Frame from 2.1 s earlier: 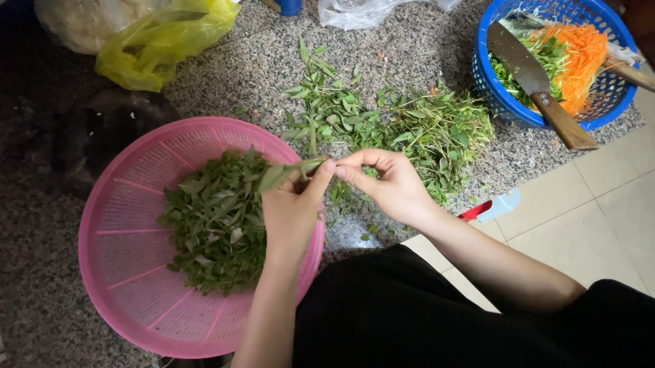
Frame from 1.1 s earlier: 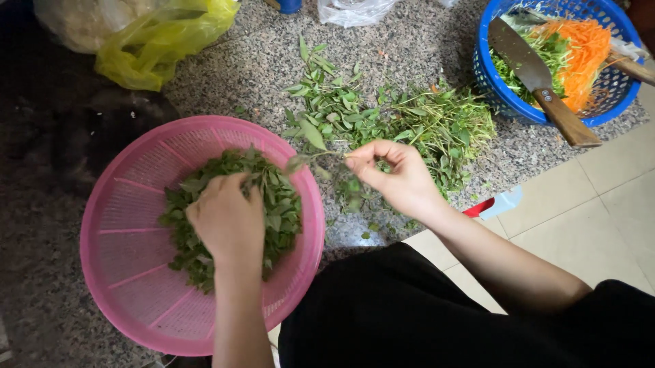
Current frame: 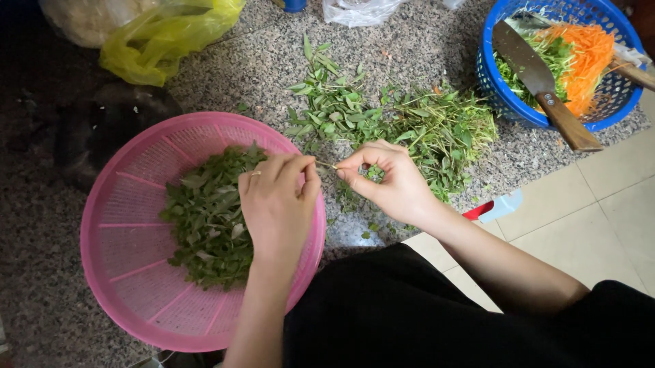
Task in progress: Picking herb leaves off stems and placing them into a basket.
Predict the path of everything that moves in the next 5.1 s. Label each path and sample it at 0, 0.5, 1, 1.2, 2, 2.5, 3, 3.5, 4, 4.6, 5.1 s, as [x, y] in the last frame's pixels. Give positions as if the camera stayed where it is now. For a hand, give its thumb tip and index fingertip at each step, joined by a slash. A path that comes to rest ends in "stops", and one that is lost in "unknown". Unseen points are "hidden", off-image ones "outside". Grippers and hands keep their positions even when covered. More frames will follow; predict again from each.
thin herb sprig: hidden hidden hidden hidden hidden hidden [317, 65] [309, 60] [314, 146] [299, 159] [304, 161]
left hand: [308, 164]/[313, 162] [288, 163]/[283, 145] [316, 170]/[318, 162] [307, 170]/[310, 168] [263, 173]/[265, 170] [252, 200]/[239, 184] [252, 210]/[237, 190] [277, 171]/[277, 162] [300, 151]/[287, 125] [260, 158]/[259, 136] [259, 184]/[262, 173]
right hand: [344, 173]/[341, 172] [351, 164]/[345, 162] [352, 164]/[349, 161] [350, 166]/[344, 167] [362, 156]/[357, 158] [364, 75]/[366, 81] [348, 84]/[342, 72] [339, 86]/[338, 94] [342, 150]/[341, 153] [330, 163]/[331, 167] [329, 158]/[330, 163]

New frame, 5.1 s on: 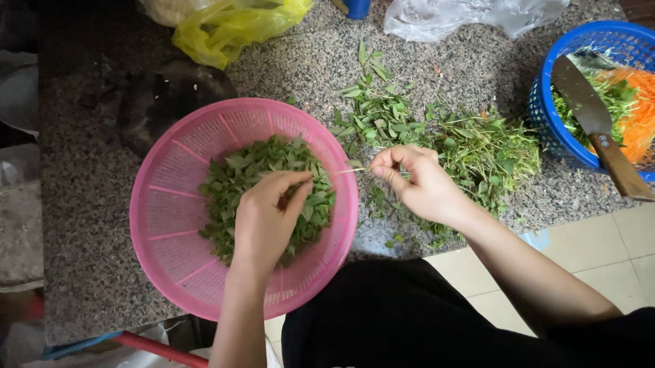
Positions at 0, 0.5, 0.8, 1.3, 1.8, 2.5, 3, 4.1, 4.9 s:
thin herb sprig: [350, 170] [350, 181] [376, 175] hidden hidden hidden hidden hidden hidden
long-leaved branching herb sprig: [372, 67] [372, 67] [372, 67] [372, 67] [388, 60] [402, 80] [408, 82] [393, 98] [395, 104]
left hand: [308, 185]/[312, 175] [291, 171]/[297, 167] [264, 169]/[266, 160] [274, 189]/[268, 187] [276, 204]/[270, 192] [387, 155]/[395, 138] [373, 128]/[380, 124] [365, 135]/[365, 129] [377, 142]/[372, 138]
right hand: [375, 170]/[375, 175] [368, 184]/[364, 186] [397, 182]/[394, 181] [420, 107]/[416, 101] [412, 77]/[408, 82] [408, 129]/[406, 125] [401, 146]/[398, 141] [384, 170]/[383, 170] [387, 149]/[379, 150]

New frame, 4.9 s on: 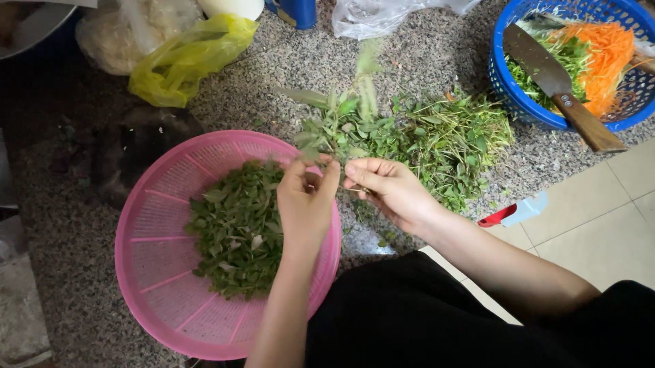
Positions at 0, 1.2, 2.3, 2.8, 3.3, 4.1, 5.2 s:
long-leaved branching herb sprig: [343, 128] [348, 121] [329, 139] [328, 140] [331, 141] [336, 130] [312, 138]
left hand: [336, 165]/[331, 161] [298, 174]/[299, 169] [302, 172]/[310, 164] [319, 184]/[318, 175] [274, 171]/[273, 170] [324, 152]/[336, 144] [301, 138]/[302, 155]
right hand: [349, 168]/[343, 169] [354, 163]/[347, 166] [350, 183]/[342, 186] [349, 186]/[342, 187] [349, 183]/[343, 183] [354, 178]/[348, 175] [353, 180]/[346, 186]

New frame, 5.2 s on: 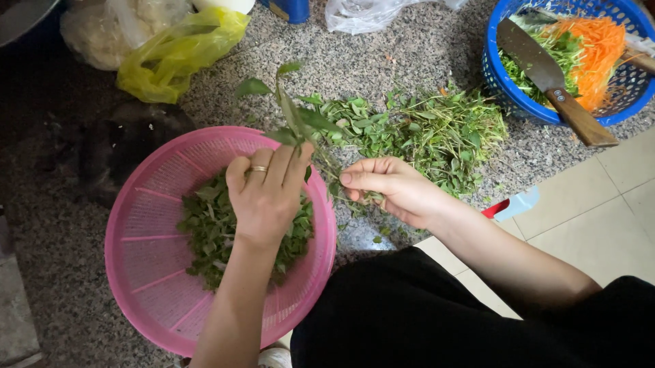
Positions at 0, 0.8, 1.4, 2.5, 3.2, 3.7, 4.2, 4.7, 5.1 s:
long-leaved branching herb sprig: [305, 135] [303, 135] [321, 139] [311, 141] [311, 143] [315, 143] [316, 154] stops
left hand: [293, 136]/[294, 152] [308, 155]/[307, 152] [249, 175]/[244, 159] [308, 153]/[305, 159] [319, 171]/[320, 162] [306, 164]/[302, 160] [315, 160]/[308, 143] [319, 163]/[316, 156] [310, 161]/[311, 159]
right hand: [346, 177]/[340, 183] [349, 172]/[343, 177] [351, 176]/[345, 182] [329, 164]/[325, 157] [329, 167]/[326, 165] [347, 153]/[340, 160] [341, 165]/[332, 175] [345, 166]/[336, 173] [345, 162]/[336, 170]

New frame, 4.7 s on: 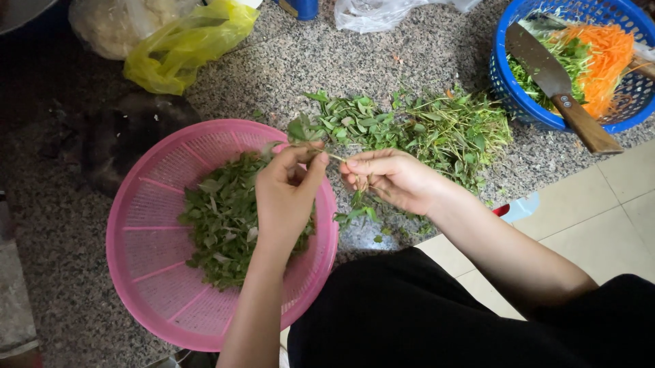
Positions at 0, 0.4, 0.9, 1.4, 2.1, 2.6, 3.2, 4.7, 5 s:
long-leaved branching herb sprig: [320, 149] [321, 150] [319, 147] [324, 161] [320, 152] [316, 156] [310, 160] hidden hidden
left hand: [326, 158]/[322, 150] [317, 155]/[318, 154] [267, 169]/[267, 166] [302, 150]/[306, 151] [242, 176]/[244, 173] [299, 162]/[298, 163] [283, 158]/[286, 156] [256, 193]/[252, 181] [267, 199]/[261, 188]
right hand: [351, 162]/[341, 169] [351, 158]/[342, 166] [353, 156]/[347, 165] [351, 167]/[345, 175] [358, 159]/[352, 167] [348, 165]/[341, 172] [347, 170]/[341, 178] [449, 88]/[449, 87] [400, 119]/[403, 116]

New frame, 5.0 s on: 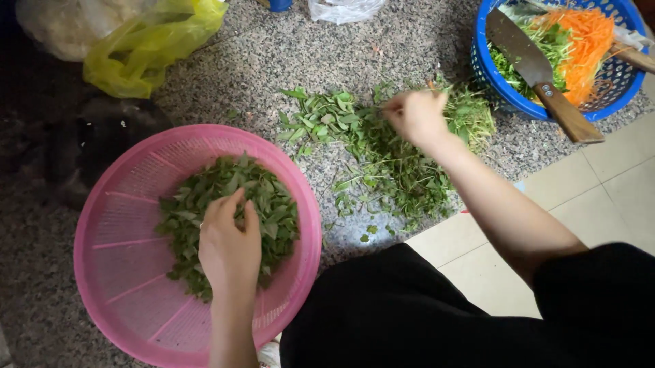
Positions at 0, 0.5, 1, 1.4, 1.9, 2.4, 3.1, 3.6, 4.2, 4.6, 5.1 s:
bushy herb sprig: [325, 117] [325, 117] [321, 117] [322, 115] [324, 106] [317, 112] [323, 114] [325, 75] [302, 90] [274, 104] [269, 109]
left hand: [249, 208]/[242, 196] [258, 220]/[252, 204] [264, 224]/[257, 206] [264, 225]/[256, 208] [267, 226]/[258, 207] [270, 230]/[261, 208] [274, 219]/[271, 201] [296, 205]/[298, 193] [294, 167]/[296, 161] [312, 155]/[310, 155] [302, 151]/[306, 147]
right hand: [385, 113]/[387, 110] [357, 123]/[359, 127] [350, 107]/[346, 123] [349, 109]/[347, 122] [351, 140]/[351, 146] [344, 142]/[343, 141] [354, 130]/[355, 131] [349, 112]/[347, 112] [336, 126]/[335, 119] [323, 142]/[319, 132] [324, 144]/[320, 136]

